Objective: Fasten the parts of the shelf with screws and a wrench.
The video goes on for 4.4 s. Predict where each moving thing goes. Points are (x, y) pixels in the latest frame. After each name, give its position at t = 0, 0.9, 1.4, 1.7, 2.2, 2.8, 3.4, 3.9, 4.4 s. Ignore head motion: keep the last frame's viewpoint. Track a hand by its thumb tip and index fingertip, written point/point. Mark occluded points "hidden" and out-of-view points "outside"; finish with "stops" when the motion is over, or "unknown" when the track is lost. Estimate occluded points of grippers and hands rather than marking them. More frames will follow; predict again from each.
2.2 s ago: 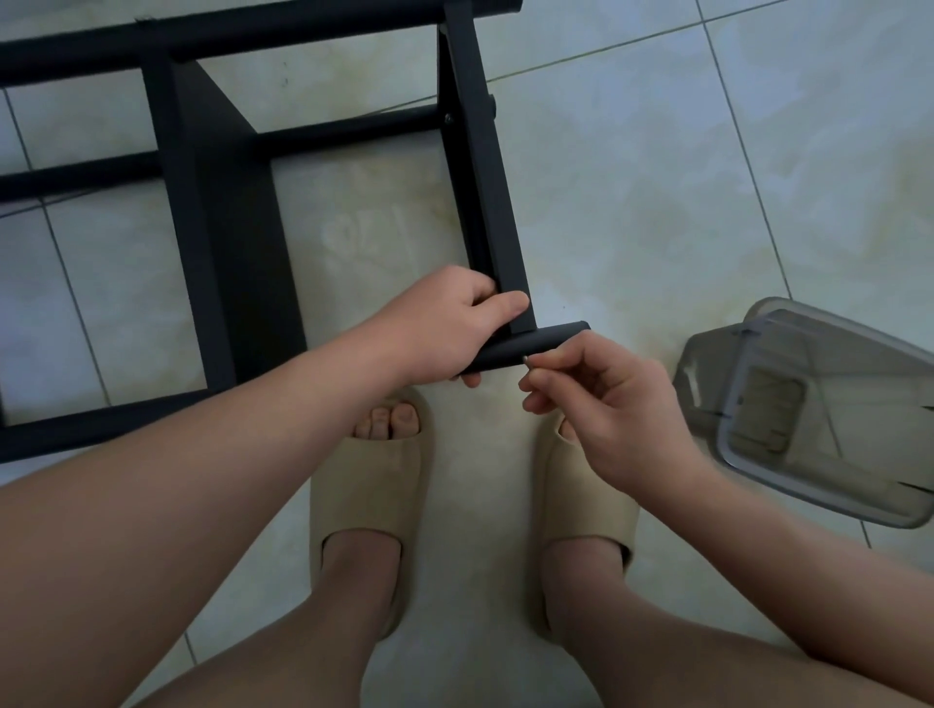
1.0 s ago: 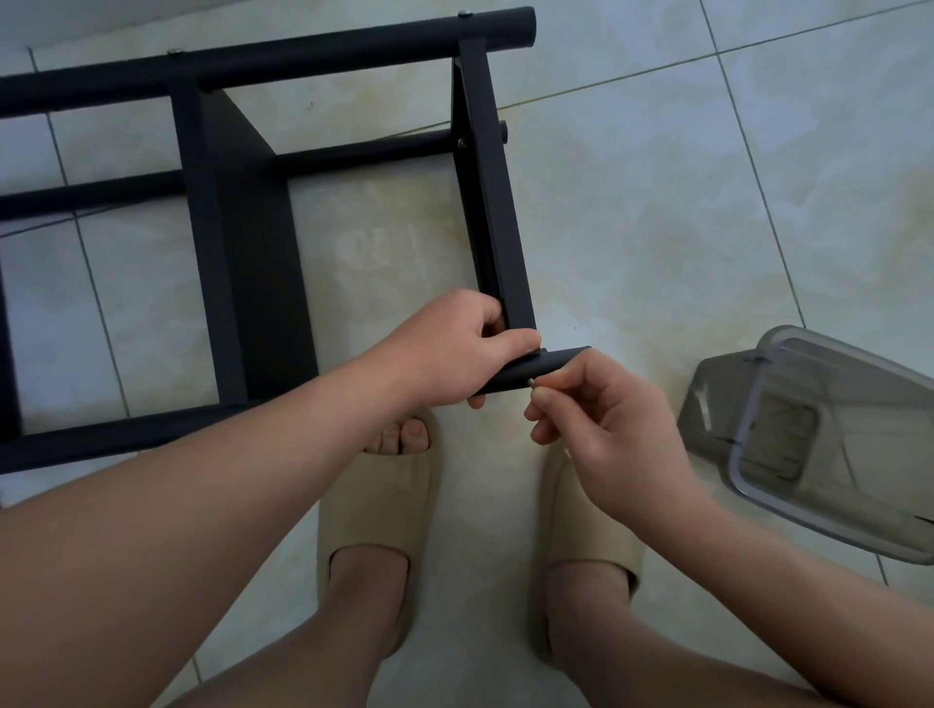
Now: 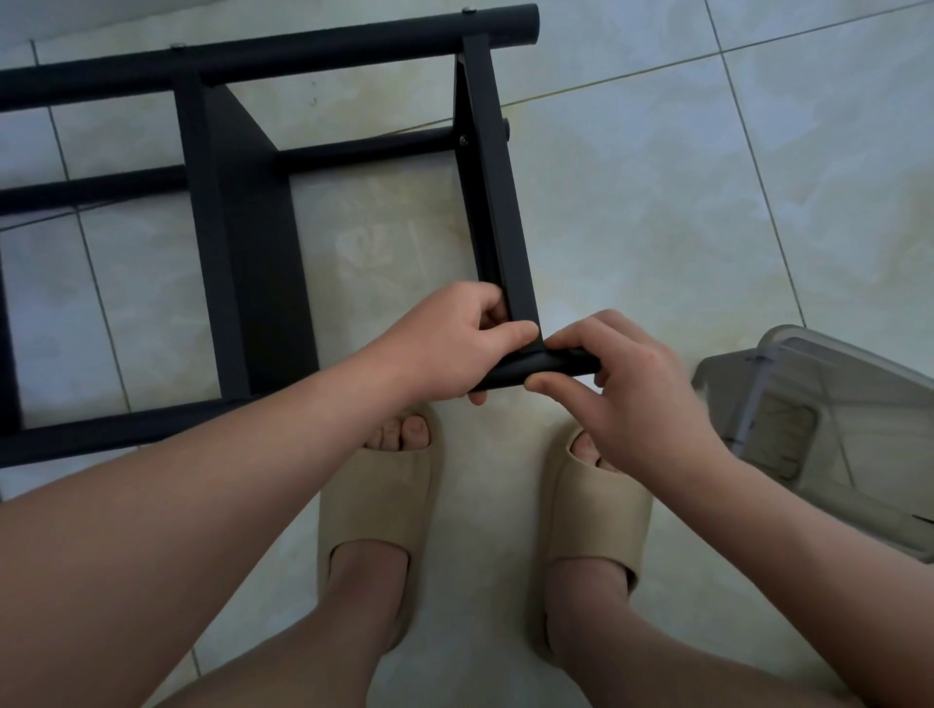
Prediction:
small silver screw: (527, 388) (523, 360) (521, 344) stops
left hand: (531, 322)/(508, 342) (564, 264)/(548, 193) (722, 472)/(755, 437) (744, 470)/(730, 443) (762, 451)/(774, 411) unknown
right hand: (532, 376)/(549, 352) (670, 422)/(677, 363) (776, 461)/(766, 441) (726, 459)/(716, 435) (782, 441)/(759, 432) unknown

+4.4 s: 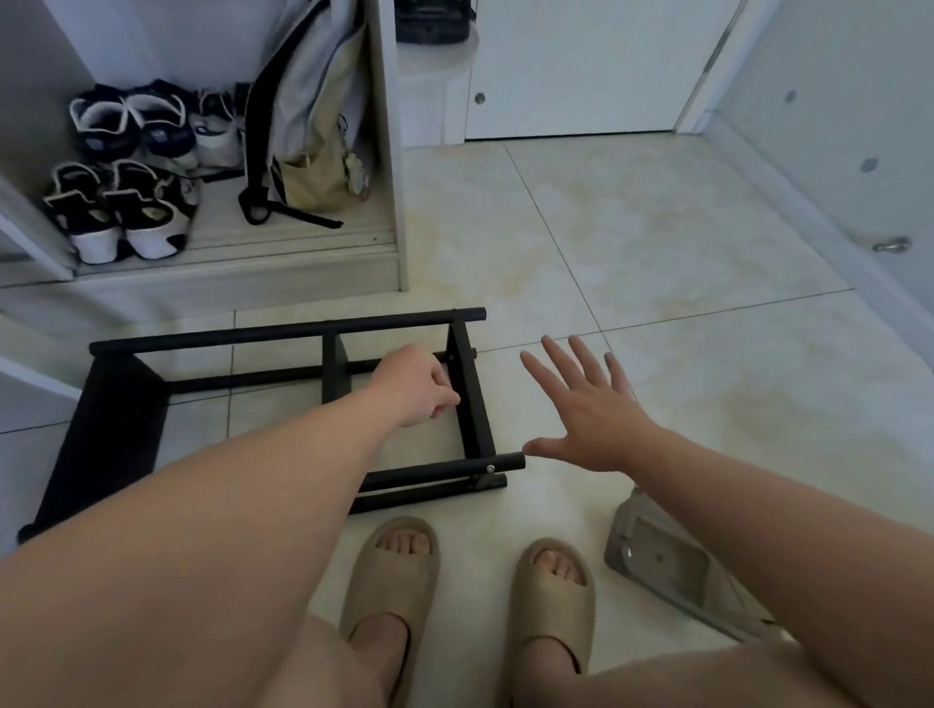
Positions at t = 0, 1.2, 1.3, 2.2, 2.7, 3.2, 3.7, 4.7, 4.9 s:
left hand: (455, 396)/(447, 411) (475, 462)/(482, 461) (478, 462)/(483, 462) (474, 460)/(483, 456) (474, 462)/(484, 463) stops
right hand: (519, 442)/(525, 348) (473, 474)/(459, 393) stops

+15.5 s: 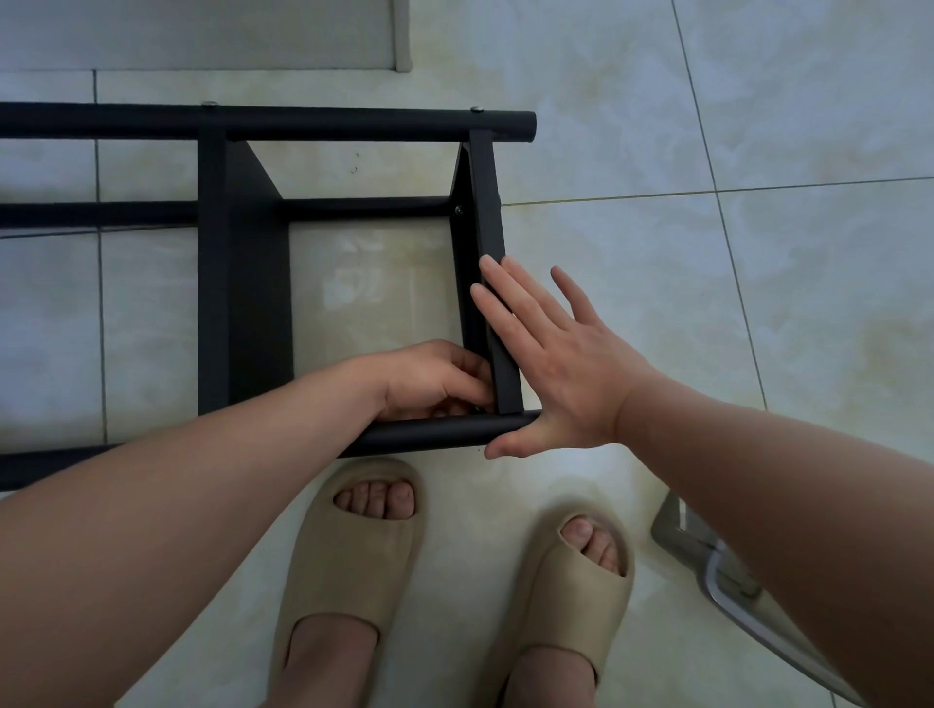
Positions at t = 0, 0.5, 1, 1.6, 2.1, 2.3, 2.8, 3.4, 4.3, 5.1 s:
left hand: (488, 407)/(497, 404) (489, 407)/(499, 401) (487, 407)/(498, 401) (479, 405)/(501, 391) (485, 407)/(503, 396) (492, 406)/(500, 410) (490, 408)/(502, 409) (428, 377)/(425, 360) (781, 606)/(743, 516) (738, 551)/(725, 545)
right hand: (479, 444)/(483, 282) (480, 444)/(483, 282) (479, 445)/(481, 284) (479, 445)/(481, 284) (478, 445)/(481, 284) (478, 445)/(481, 284) (480, 446)/(482, 286) (493, 447)/(521, 304) (829, 555)/(806, 527) (722, 521)/(721, 504)

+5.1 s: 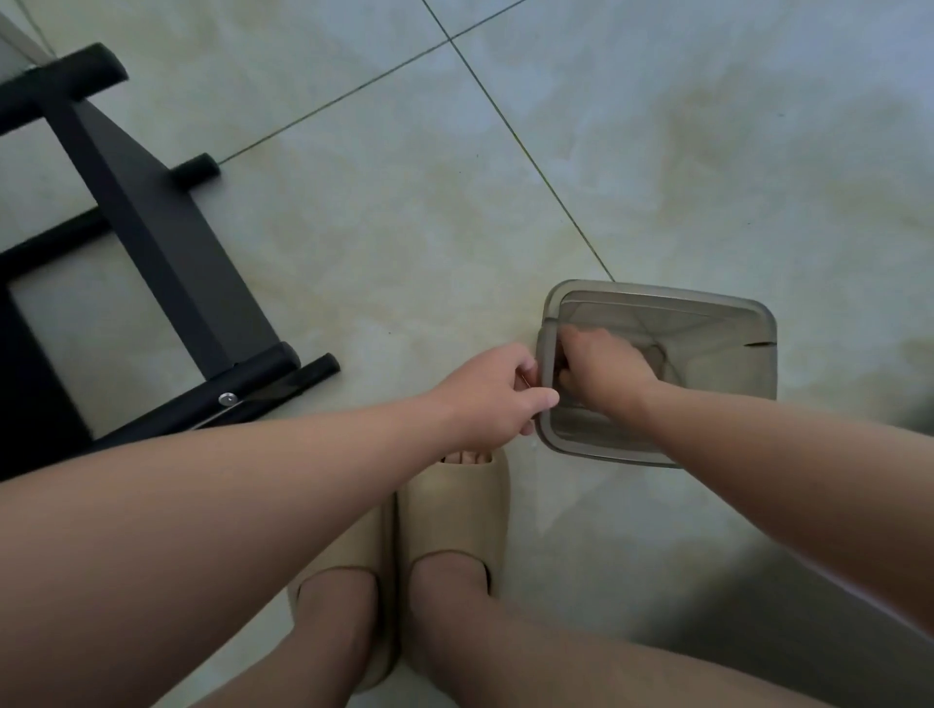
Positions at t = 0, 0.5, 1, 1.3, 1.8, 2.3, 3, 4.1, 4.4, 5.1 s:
small silver wrench: hidden hidden (594, 337) hidden hidden hidden outside (205, 361) (202, 357) (186, 332)
left hand: (552, 392)/(534, 392) (544, 392)/(526, 392) (323, 381)/(304, 375) unknown
right hand: (571, 367)/(569, 352) (574, 380)/(572, 375) (621, 297)/(601, 325) unknown

